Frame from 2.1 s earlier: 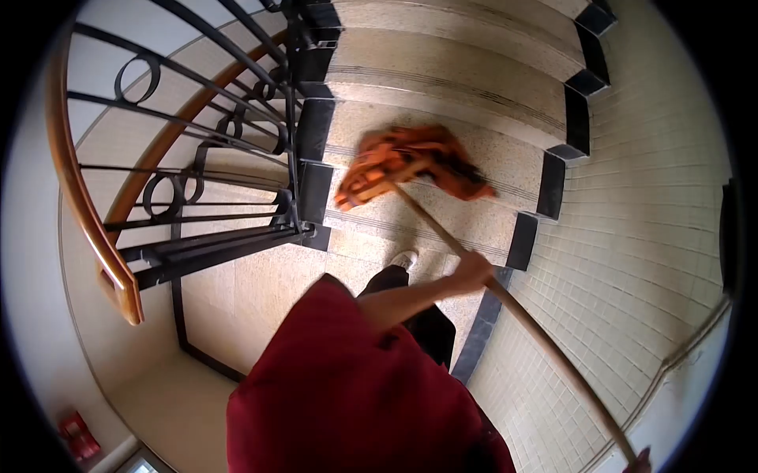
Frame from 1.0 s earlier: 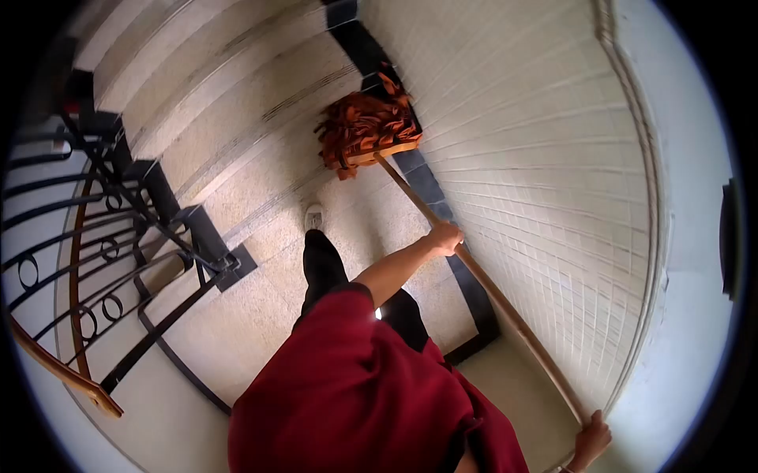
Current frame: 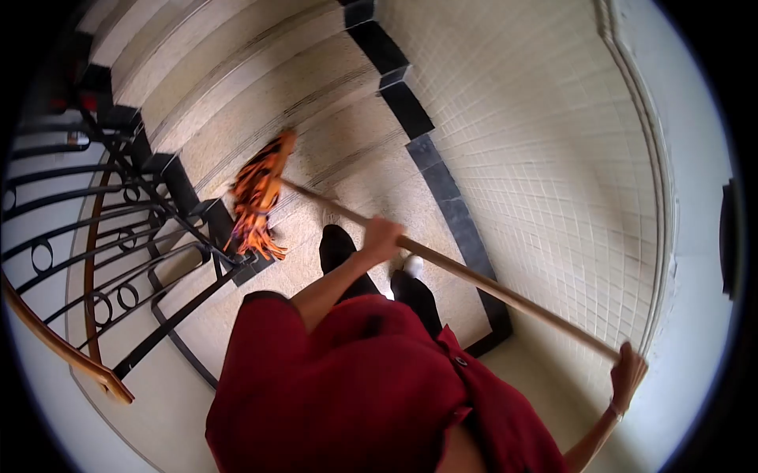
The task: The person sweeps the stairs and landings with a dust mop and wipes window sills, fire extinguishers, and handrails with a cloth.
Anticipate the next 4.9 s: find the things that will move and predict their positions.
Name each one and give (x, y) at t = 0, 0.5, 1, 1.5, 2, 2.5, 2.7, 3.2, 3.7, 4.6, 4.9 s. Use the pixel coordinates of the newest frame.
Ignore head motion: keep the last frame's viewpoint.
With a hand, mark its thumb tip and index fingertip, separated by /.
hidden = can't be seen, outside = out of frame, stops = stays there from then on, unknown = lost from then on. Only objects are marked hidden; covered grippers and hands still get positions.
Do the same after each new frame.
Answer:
orange strip mop with wooden handle: (388, 235) (452, 273) (433, 245) (405, 208) (417, 256) (441, 197) (422, 208) (334, 262) (362, 252) (335, 183) (220, 199)
left hand: (401, 241)/(396, 240) (464, 321)/(467, 315) unknown
right hand: (628, 356)/(625, 355) (528, 467)/(530, 463) unknown

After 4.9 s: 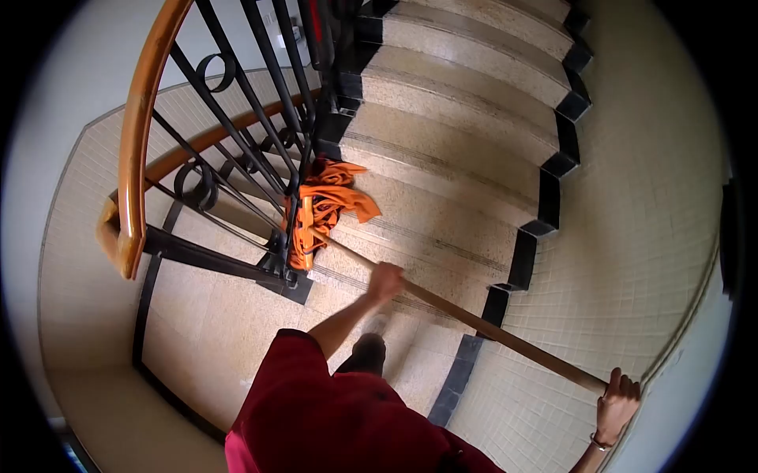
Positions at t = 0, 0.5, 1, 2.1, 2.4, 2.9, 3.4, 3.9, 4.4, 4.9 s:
orange strip mop with wooden handle: (403, 284) (433, 255) (473, 108) (435, 74) outside (270, 100) (267, 158) (309, 366) (353, 455) (342, 468)
gray-green cleaning cloth: hidden hidden hidden hidden hidden hidden outside (165, 117) (147, 255) (127, 247)
left hand: (403, 286)/(401, 283) (445, 266)/(444, 259) (511, 131)/(506, 127) (445, 97)/(445, 98) (413, 69)/(412, 70) (263, 89)/(266, 102) (250, 156)/(266, 171) (283, 373)/(312, 383) (338, 460)/(359, 454) outside/(343, 472)

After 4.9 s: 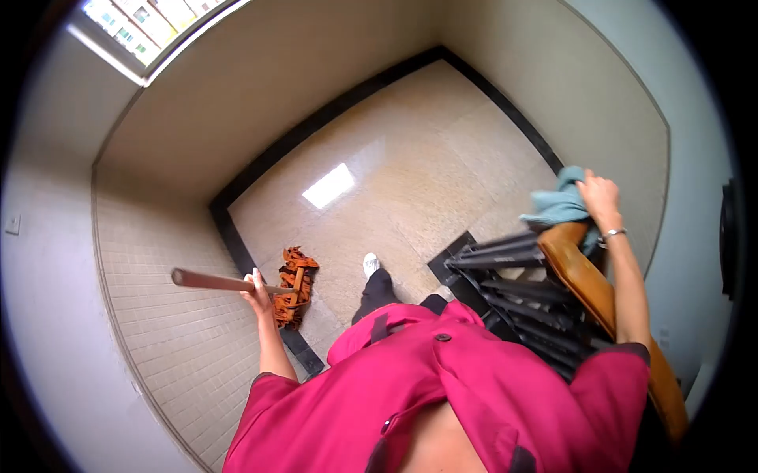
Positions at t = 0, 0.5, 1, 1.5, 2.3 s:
orange strip mop with wooden handle: (258, 287) (215, 224) (231, 171) (246, 140) (256, 90)
gray-green cleaning cloth: (561, 203) (468, 87) outside outside outside
left hand: (254, 270)/(254, 287) (206, 205)/(205, 216) (229, 159)/(227, 166) (252, 139)/(249, 142) (253, 86)/(253, 91)
right hand: (578, 183)/(591, 179) (491, 73)/(495, 69) outside outside outside

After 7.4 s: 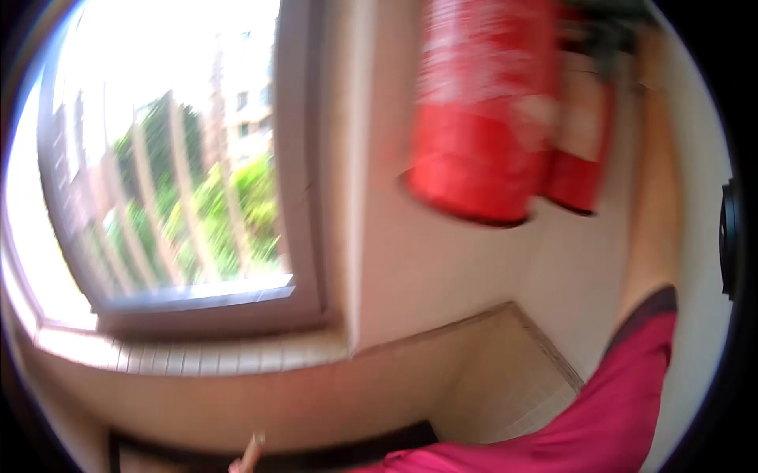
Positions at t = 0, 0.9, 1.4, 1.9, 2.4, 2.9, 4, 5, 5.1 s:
gray-green cleaning cloth: hidden (330, 379) outside hidden hidden hidden hidden hidden hidden

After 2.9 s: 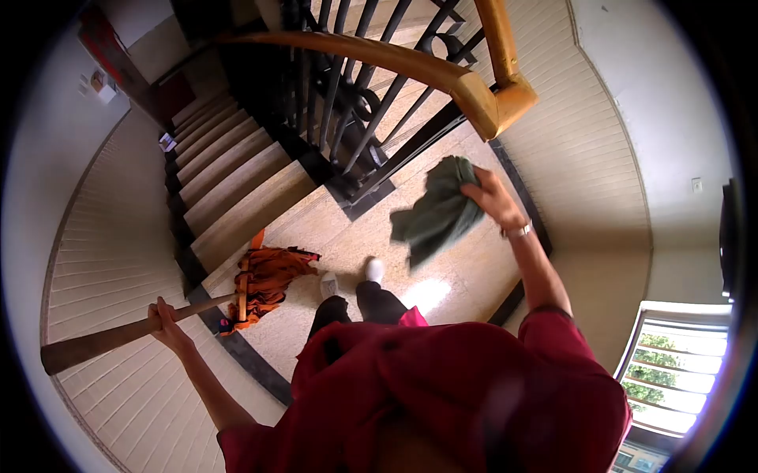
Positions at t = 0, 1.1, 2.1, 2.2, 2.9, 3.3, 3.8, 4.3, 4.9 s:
orange strip mop with wooden handle: (180, 313) (196, 311) (214, 328) (216, 326) (330, 303) (452, 303) (528, 305) (564, 295) (581, 263)
gray-green cleaning cloth: (438, 213) (449, 108) (384, 84) (371, 78) (361, 78) (361, 78) (361, 78) hidden hidden
left hand: (158, 300)/(165, 320) (180, 295)/(188, 314) (208, 312)/(216, 326) (210, 309)/(216, 324) (345, 305)/(337, 305) (430, 311)/(422, 312) (546, 327)/(541, 324) (571, 316)/(569, 314) (568, 279)/(568, 278)
right hand: (469, 187)/(462, 172) (450, 97)/(442, 50) (398, 70)/(400, 46) (384, 62)/(387, 45) (492, 311)/(482, 282) (572, 307)/(573, 303) (618, 378)/(618, 371) (584, 415)/(586, 410) (604, 316)/(606, 314)

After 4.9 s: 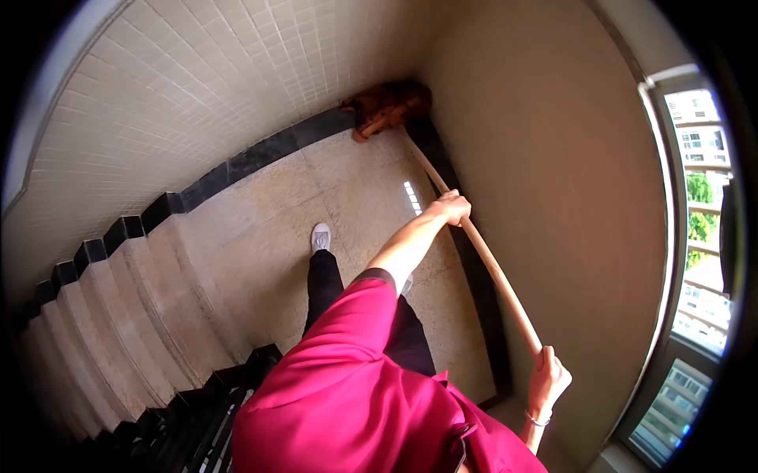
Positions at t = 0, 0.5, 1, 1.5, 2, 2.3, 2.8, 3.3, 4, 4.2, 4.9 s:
orange strip mop with wooden handle: (452, 201) (290, 184) (331, 261) (470, 311) (334, 418) (336, 449) outside outside (495, 391) (509, 360) (475, 468)
left hand: (465, 225)/(465, 223) (327, 192)/(324, 193) (361, 254)/(358, 253) (507, 310)/(502, 309) (359, 391)/(357, 392) (343, 408)/(339, 410) (426, 461)/(425, 459) outside (479, 398)/(478, 396) (485, 344)/(490, 340) (456, 452)/(457, 451)
right hand: (556, 364)/(555, 365) (509, 179)/(505, 177) (548, 287)/(551, 291) (640, 414)/(638, 414) (484, 459)/(482, 465) outside outside outside outside (513, 424)/(515, 419) outside

